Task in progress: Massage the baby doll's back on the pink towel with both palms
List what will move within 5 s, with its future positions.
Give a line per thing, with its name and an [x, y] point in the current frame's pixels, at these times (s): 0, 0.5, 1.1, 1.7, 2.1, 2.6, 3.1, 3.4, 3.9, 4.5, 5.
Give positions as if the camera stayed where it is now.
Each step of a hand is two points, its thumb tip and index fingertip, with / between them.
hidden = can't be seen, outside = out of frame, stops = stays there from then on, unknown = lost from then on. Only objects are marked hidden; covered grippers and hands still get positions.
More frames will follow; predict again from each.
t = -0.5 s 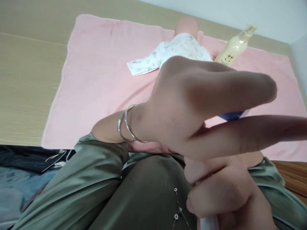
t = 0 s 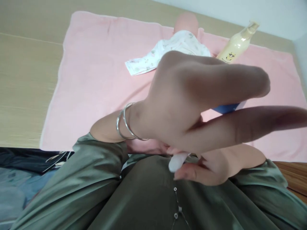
small blue plastic tool: [227, 108] [227, 101] [222, 93] [221, 89] [216, 89] [177, 129] [124, 166] [126, 174] [107, 145] [138, 143] [127, 144]
small white plastic tube: [177, 162] [175, 152] [177, 153] [180, 156] [177, 157] [169, 168] [160, 175] [158, 176] [161, 161] [160, 145] [147, 148]
right hand: [179, 185]/[171, 165] [184, 156]/[174, 159] [182, 163]/[177, 157] [178, 175]/[176, 157] [177, 176]/[174, 158] [168, 185]/[169, 174] [157, 195]/[153, 177] [158, 181]/[161, 178] [157, 171]/[163, 164] [164, 153]/[156, 144] [147, 158]/[146, 142]

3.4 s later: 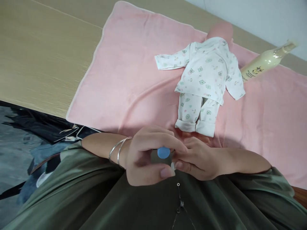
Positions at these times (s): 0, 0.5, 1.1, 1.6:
small blue plastic tool: [164, 153] [151, 123] [165, 130] [155, 129]
small white plastic tube: [173, 165] [178, 153] [183, 138] [172, 137]
left hand: [176, 175]/[202, 159] [149, 124]/[174, 123] [170, 139]/[187, 124] [159, 131]/[155, 128]
right hand: [175, 170]/[174, 168] [175, 161]/[178, 156] [186, 145]/[180, 135] [172, 146]/[170, 132]

